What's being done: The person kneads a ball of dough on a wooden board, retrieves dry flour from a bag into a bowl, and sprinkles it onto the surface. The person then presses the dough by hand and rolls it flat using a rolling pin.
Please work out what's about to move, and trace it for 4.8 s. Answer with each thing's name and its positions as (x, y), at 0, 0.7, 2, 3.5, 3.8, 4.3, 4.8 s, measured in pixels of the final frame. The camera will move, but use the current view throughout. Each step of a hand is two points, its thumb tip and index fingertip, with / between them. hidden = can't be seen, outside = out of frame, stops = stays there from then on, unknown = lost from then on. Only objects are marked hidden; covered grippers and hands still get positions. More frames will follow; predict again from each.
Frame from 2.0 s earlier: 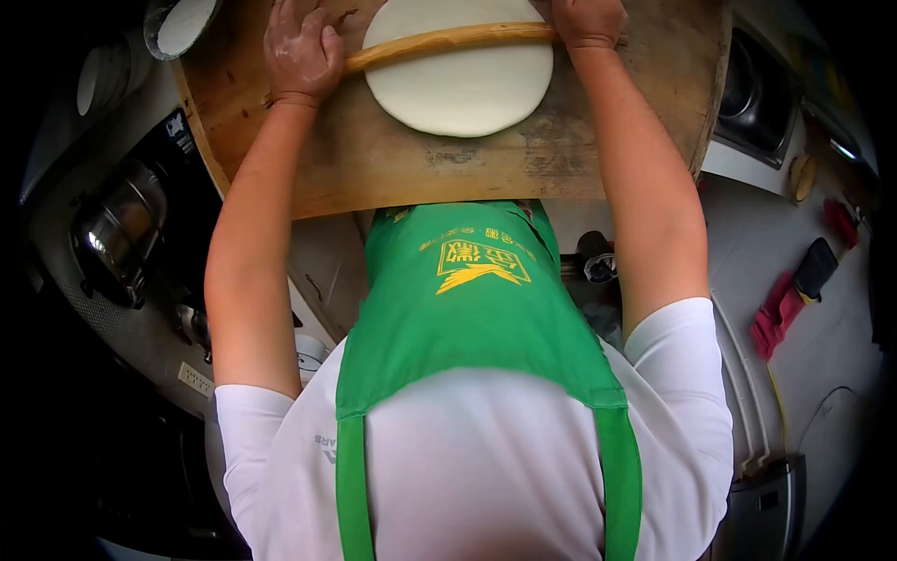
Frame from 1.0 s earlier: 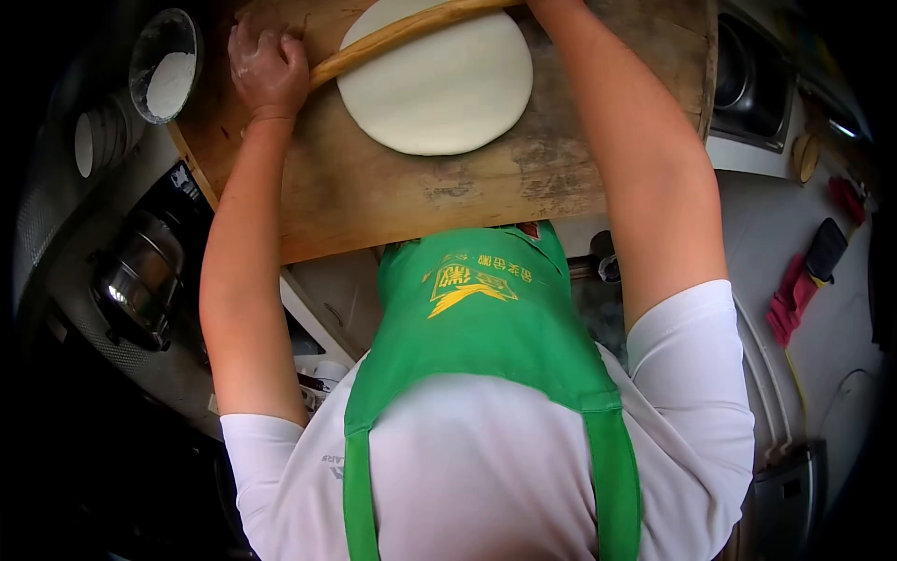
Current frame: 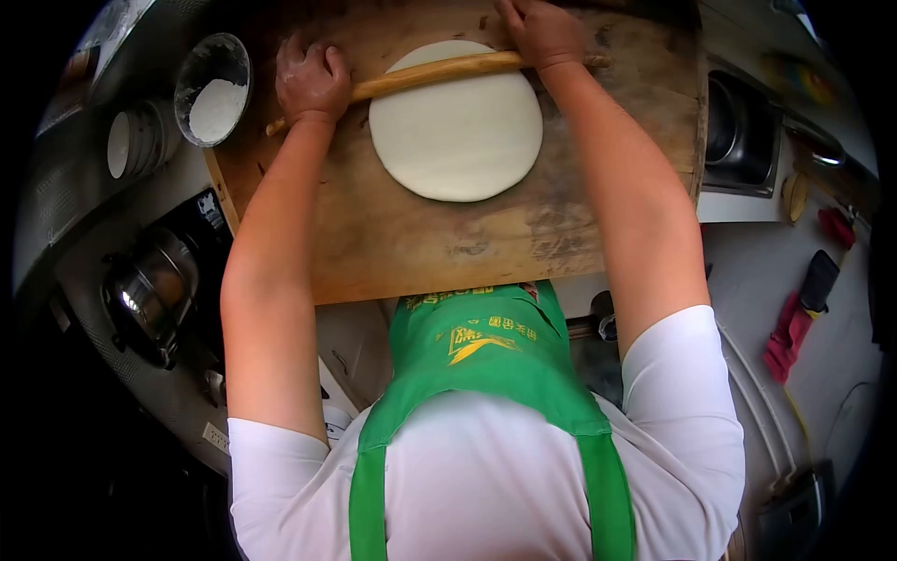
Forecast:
wooden rolling pin: (437, 70) (459, 218) (455, 120) (451, 127) (454, 127) (451, 107) (442, 96)
left hand: (334, 50)/(326, 40) (402, 242)/(381, 223) (348, 123)/(337, 106) (356, 132)/(355, 116) (327, 113)/(324, 103) (347, 106)/(344, 94) (331, 98)/(323, 82)
right hand: (501, 9)/(514, 20) (549, 197)/(562, 182) (552, 63)/(548, 65) (551, 68)/(551, 70) (557, 56)/(558, 55) (547, 59)/(550, 70) (544, 47)/(549, 53)

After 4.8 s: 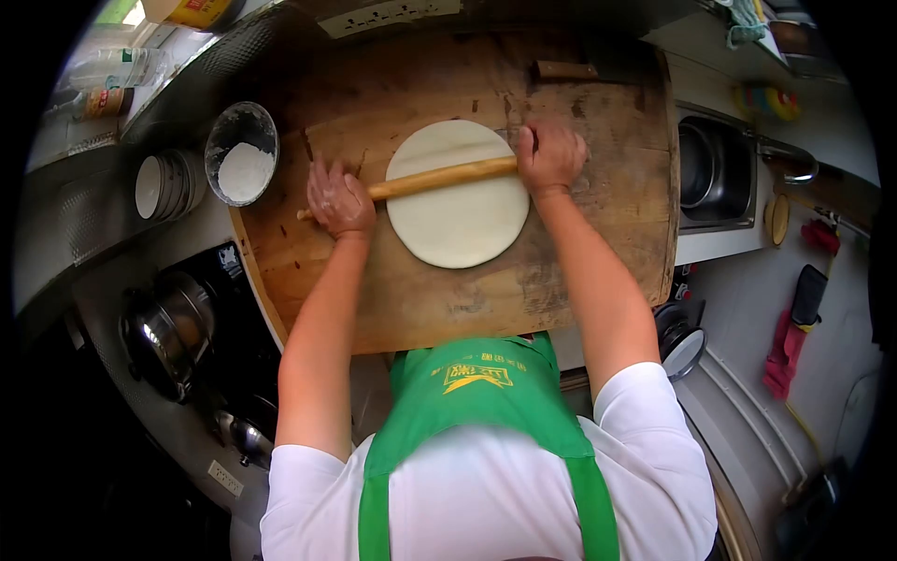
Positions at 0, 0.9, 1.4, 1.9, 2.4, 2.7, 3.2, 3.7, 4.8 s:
wooden rolling pin: (442, 177) (438, 174) (458, 280) (444, 204) (454, 250) (446, 199) (429, 139) (441, 187) (445, 178)
left hand: (348, 175)/(341, 159) (372, 208)/(353, 192) (400, 300)/(386, 280) (363, 201)/(351, 174) (390, 275)/(375, 255) (381, 224)/(371, 200) (335, 121)/(321, 101) (377, 222)/(362, 203) (353, 167)/(340, 146)
right hand: (524, 128)/(529, 132) (463, 133)/(477, 112) (545, 257)/(554, 245) (525, 126)/(525, 136) (530, 235)/(541, 210) (521, 151)/(521, 140) (491, 55)/(507, 71) (491, 145)/(496, 125) (530, 100)/(530, 100)

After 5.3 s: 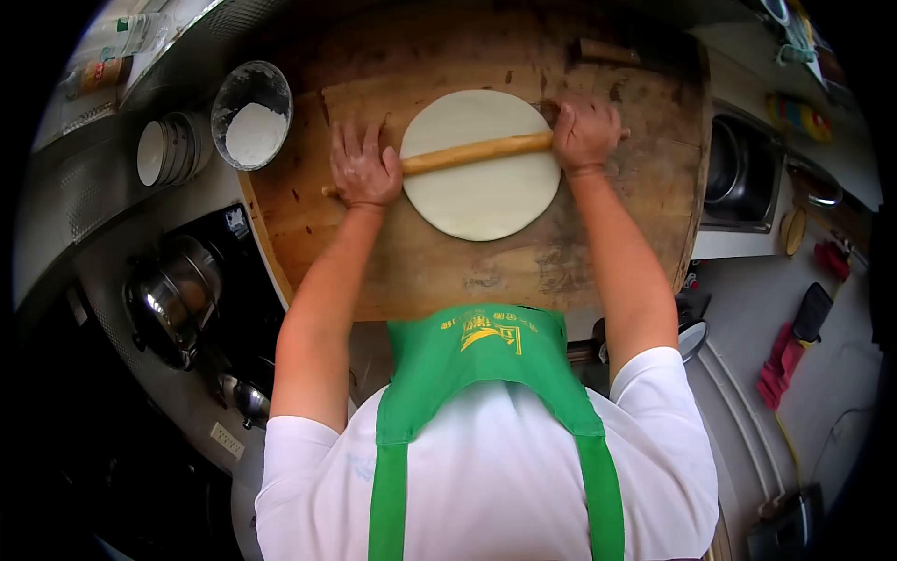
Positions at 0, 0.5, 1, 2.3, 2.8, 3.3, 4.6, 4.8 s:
wooden rolling pin: (474, 151) (466, 128) (477, 255) (477, 208) (461, 111) (479, 186) (487, 219) (487, 180)
left hand: (386, 145)/(377, 122) (400, 165)/(381, 149) (416, 271)/(400, 254) (401, 218)/(385, 190) (358, 102)/(352, 93) (396, 227)/(387, 208) (408, 237)/(391, 215) (391, 160)/(382, 137)
right hand: (564, 103)/(559, 101) (506, 96)/(521, 89) (557, 247)/(568, 234) (555, 176)/(566, 152) (487, 45)/(509, 48) (540, 142)/(561, 144) (570, 203)/(583, 181) (569, 127)/(569, 124)

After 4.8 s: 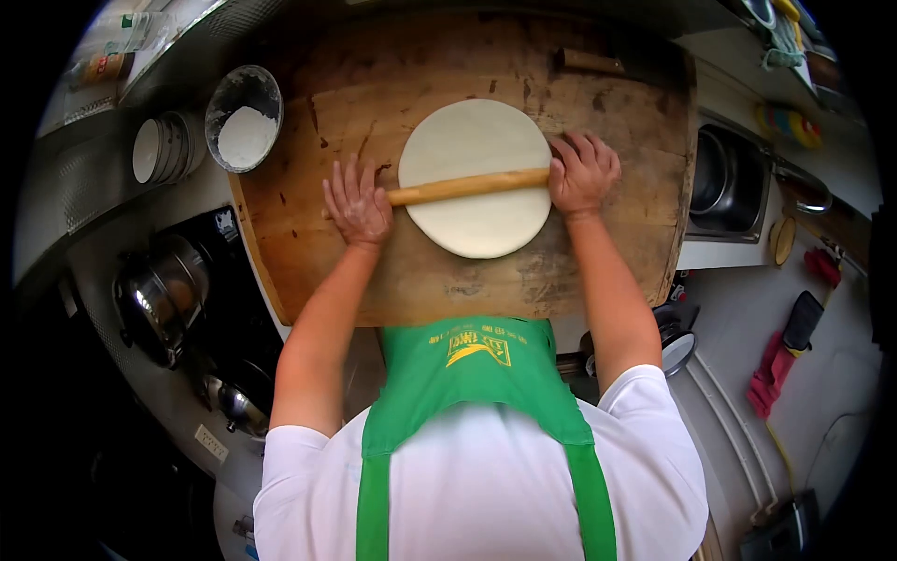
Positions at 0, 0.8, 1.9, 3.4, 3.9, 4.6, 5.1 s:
wooden rolling pin: (468, 185) (452, 190) (441, 195) (468, 267) (471, 188) (460, 170) (447, 160)
left hand: (375, 164)/(367, 142) (379, 212)/(361, 192) (357, 197)/(350, 175) (415, 280)/(399, 266) (389, 196)/(383, 178) (370, 172)/(360, 148) (383, 185)/(364, 174)
right hand: (551, 133)/(552, 130) (525, 145)/(544, 156) (524, 135)/(529, 117) (560, 260)/(573, 244) (564, 122)/(561, 131) (533, 122)/(539, 123) (468, 117)/(491, 94)

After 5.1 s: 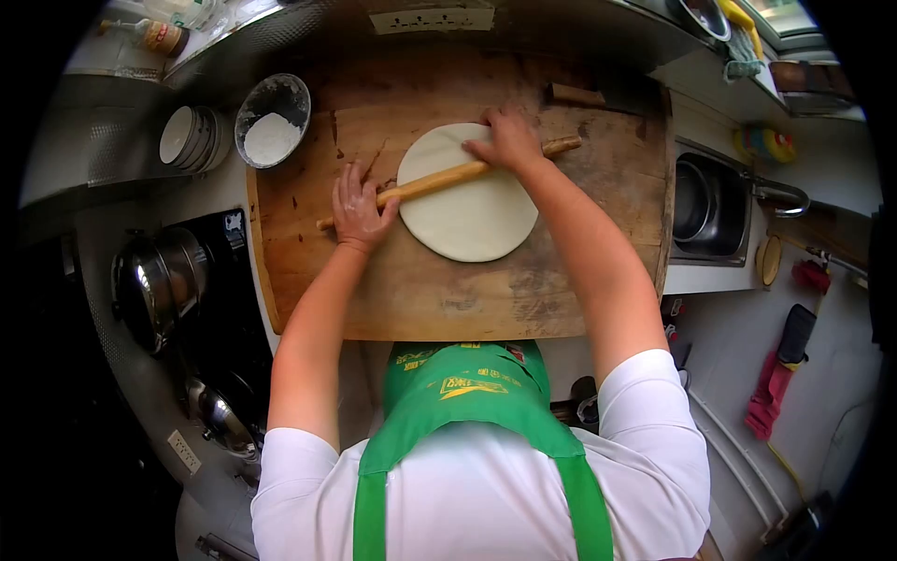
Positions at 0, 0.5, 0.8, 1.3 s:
wooden rolling pin: (448, 177) (452, 273) (467, 289) (459, 229)
round flat dough: (468, 192) (477, 239) (467, 233) (467, 233)
left hand: (390, 196)/(374, 184) (395, 287)/(387, 267) (424, 298)/(404, 275) (388, 198)/(378, 177)
right hand: (469, 140)/(488, 123) (540, 235)/(550, 236) (560, 259)/(564, 245) (550, 162)/(546, 158)

